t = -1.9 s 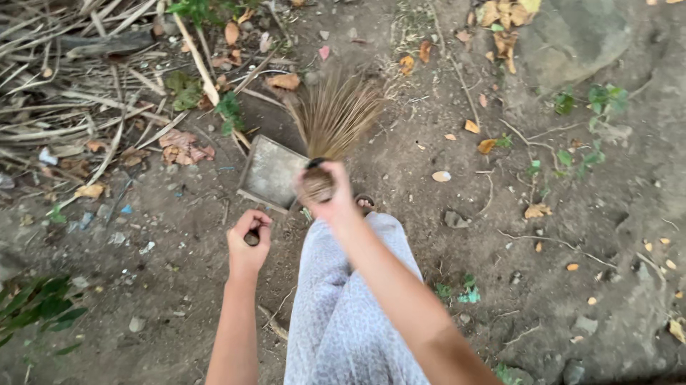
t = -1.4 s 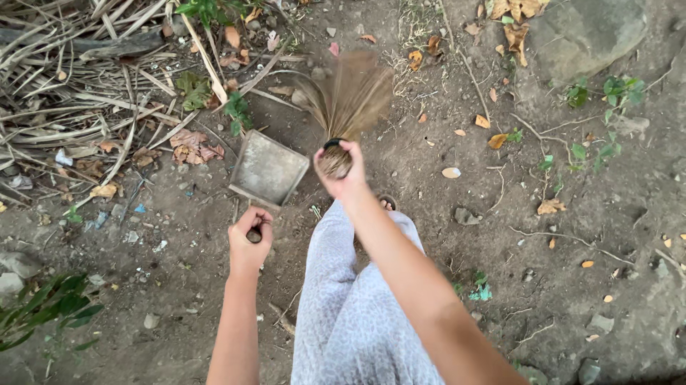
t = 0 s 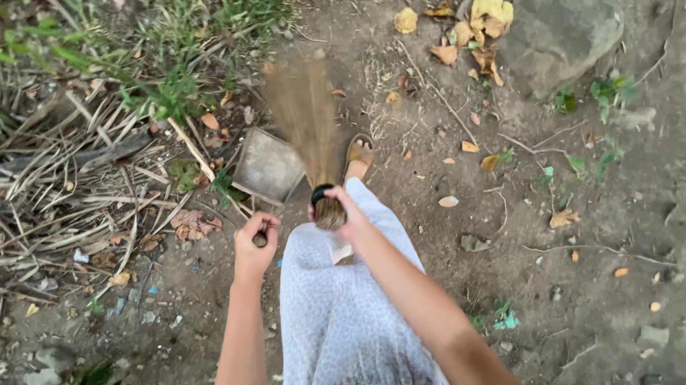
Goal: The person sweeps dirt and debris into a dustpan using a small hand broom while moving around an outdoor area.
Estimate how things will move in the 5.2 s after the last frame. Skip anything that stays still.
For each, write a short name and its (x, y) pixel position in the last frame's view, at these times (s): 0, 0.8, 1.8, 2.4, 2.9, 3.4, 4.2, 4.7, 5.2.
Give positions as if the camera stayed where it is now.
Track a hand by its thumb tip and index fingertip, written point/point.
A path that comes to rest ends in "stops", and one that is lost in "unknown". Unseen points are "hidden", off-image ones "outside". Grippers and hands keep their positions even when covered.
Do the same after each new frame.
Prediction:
straw hand broom: (311, 144) (338, 96) (480, 78) (410, 78) (353, 87) (471, 43) (510, 81) (497, 310) (479, 228)
long-handled metal dustpan: (267, 170) (304, 126) (351, 83) (340, 63) (295, 62) (314, 34) (515, 40) (575, 120) (541, 111)
left hand: (271, 227)/(274, 222) (302, 187)/(305, 182) (335, 141)/(339, 136) (312, 101)/(318, 97) (268, 102)/(273, 99) (291, 76)/(295, 73) (479, 74)/(484, 76) (549, 93)/(553, 97) (529, 63)/(530, 68)
right hand: (327, 190)/(315, 196) (342, 148)/(332, 154) (456, 129)/(446, 130) (361, 146)/(361, 145) (321, 145)/(316, 149) (451, 92)/(445, 96) (474, 140)/(459, 137) (471, 311)/(458, 297) (470, 162)/(460, 169)

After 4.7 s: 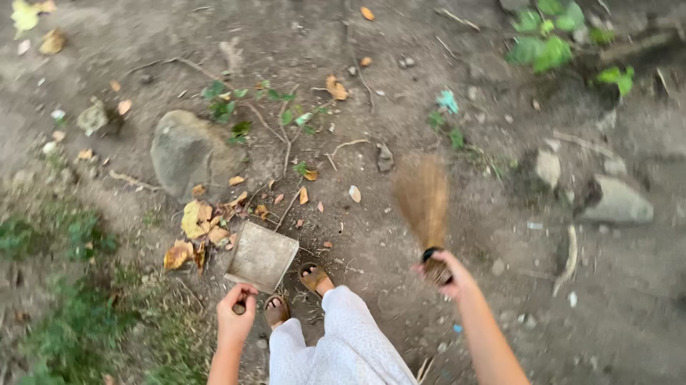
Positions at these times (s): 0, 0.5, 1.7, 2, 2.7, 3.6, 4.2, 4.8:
straw hand broom: (427, 219) (364, 227) (248, 284) (309, 288) (247, 299) (183, 251) (174, 233) (124, 197)
long-handled metal dustpan: (260, 259) (261, 265) (226, 308) (224, 309) (188, 344) (145, 322) (124, 291) (131, 324)
left hand: (250, 297)/(253, 294) (235, 307)/(238, 305) (210, 334)/(213, 333) (202, 345)/(205, 344) (176, 378)/(178, 374) (144, 363)/(145, 361) (151, 333)/(148, 328) (167, 332)/(164, 330)
right hand: (433, 255)/(426, 253) (315, 267)/(322, 266) (279, 355)/(282, 335) (281, 351)/(295, 337) (249, 343)/(256, 333) (238, 296)/(247, 267) (245, 270)/(247, 262) (172, 205)/(179, 202)

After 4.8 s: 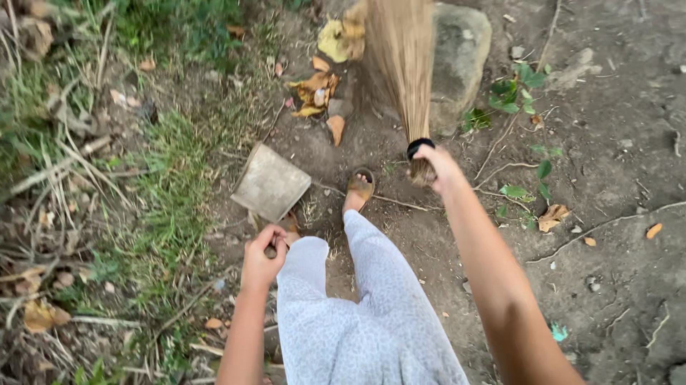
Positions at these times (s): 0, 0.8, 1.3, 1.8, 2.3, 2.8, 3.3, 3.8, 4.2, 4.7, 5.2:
straw hand broom: (409, 80) (358, 143) (393, 75) (305, 153) (346, 107) (322, 77) (356, 42) (411, 1) outside outside outside
long-handled metal dustpan: (271, 185) (248, 174) (248, 184) (245, 182) (234, 182) (213, 133) (211, 70) outside outside outside outside
left hand: (281, 239)/(282, 234) (264, 230)/(265, 224) (259, 237)/(260, 231) (264, 218)/(266, 213) (231, 216)/(233, 213) (203, 194)/(205, 190) (211, 129)/(212, 123) (273, 47)/(275, 41) outside outside outside
right hand: (416, 153)/(416, 149) (361, 249)/(364, 236) (400, 109)/(399, 109) (346, 211)/(340, 213) (331, 195)/(330, 194) (315, 134)/(317, 135) (399, 61)/(394, 74) (440, 66)/(432, 77) outside/(413, 7) outside outside

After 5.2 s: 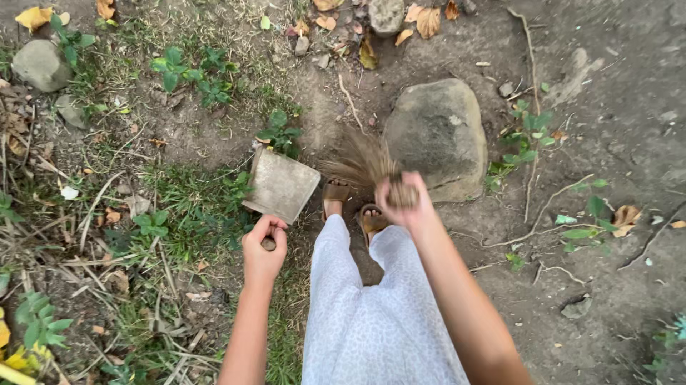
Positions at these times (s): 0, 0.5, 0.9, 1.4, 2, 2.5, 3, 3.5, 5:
straw hand broom: (370, 169) (353, 58) (380, 16) (424, 34) outside outside outside outside (601, 76)
long-handled metal dustpan: (281, 186) (282, 159) (305, 97) outside outside outside outside outside outside
left hand: (279, 229)/(282, 227) (279, 190)/(281, 188) (280, 127)/(282, 125) (321, 4)/outside outside outside outside outside outside
right hand: (405, 174)/(386, 174) (383, 123)/(364, 125) (376, 15)/(365, 23) (483, 93)/(465, 103) (505, 54)/(486, 59) outside outside outside (569, 76)/(551, 73)

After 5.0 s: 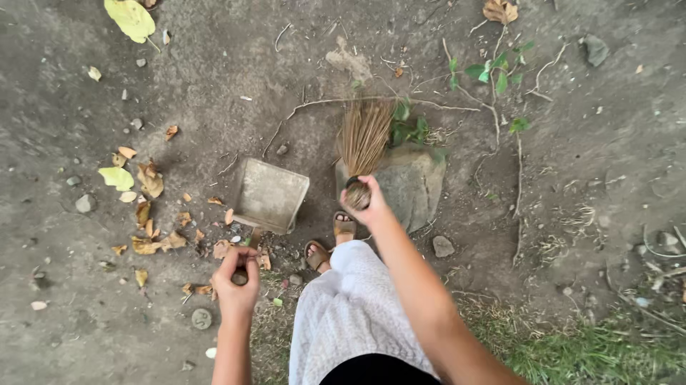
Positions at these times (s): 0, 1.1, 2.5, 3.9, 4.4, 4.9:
straw hand broom: (362, 150) (319, 131) (524, 143) outside (357, 11) (393, 28)
long-handled metal dustpan: (269, 197) (273, 209) (313, 159) outside (312, 9) (295, 10)
left hand: (251, 258)/(252, 254) (258, 269)/(260, 266) (262, 148)/(266, 143) (298, 17)/(303, 15) (281, 38)/(286, 36) (269, 49)/(274, 45)
right hand: (360, 180)/(354, 185) (312, 168)/(310, 174) (541, 216)/(495, 197) (392, 67)/(386, 68) (366, 80)/(360, 86) (365, 67)/(361, 77)

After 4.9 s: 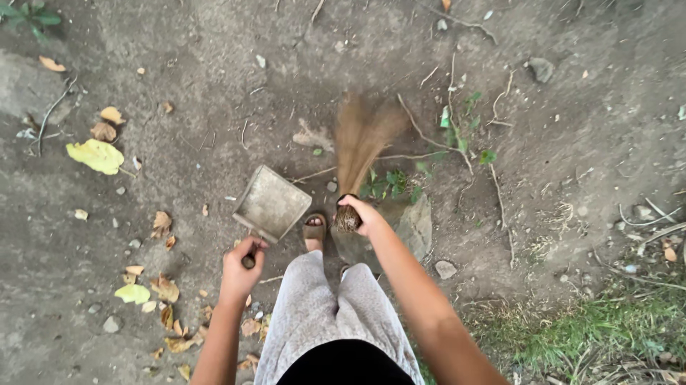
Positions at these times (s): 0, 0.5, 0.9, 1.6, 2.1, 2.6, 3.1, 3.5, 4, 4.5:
straw hand broom: (357, 155) (338, 181) (423, 209) (374, 244) (304, 278) (325, 270) (298, 261) (250, 301) (235, 343) (273, 332)
long-handled metal dustpan: (271, 204) (270, 208) (292, 211) (318, 278) (298, 334) (273, 364) outside outside outside outside
left hand: (260, 251)/(263, 246) (260, 250)/(263, 246) (267, 249)/(272, 246) (282, 318)/(285, 315) (275, 382)/(277, 378) outside outside outside outside outside
right hand: (342, 201)/(340, 203) (329, 222)/(324, 225) (405, 296)/(412, 284) (406, 331)/(404, 313) (338, 326)/(336, 317) (325, 319)/(326, 314) (330, 309)/(332, 294) (319, 326)/(316, 316) (267, 369)/(270, 364) (318, 347)/(313, 345)

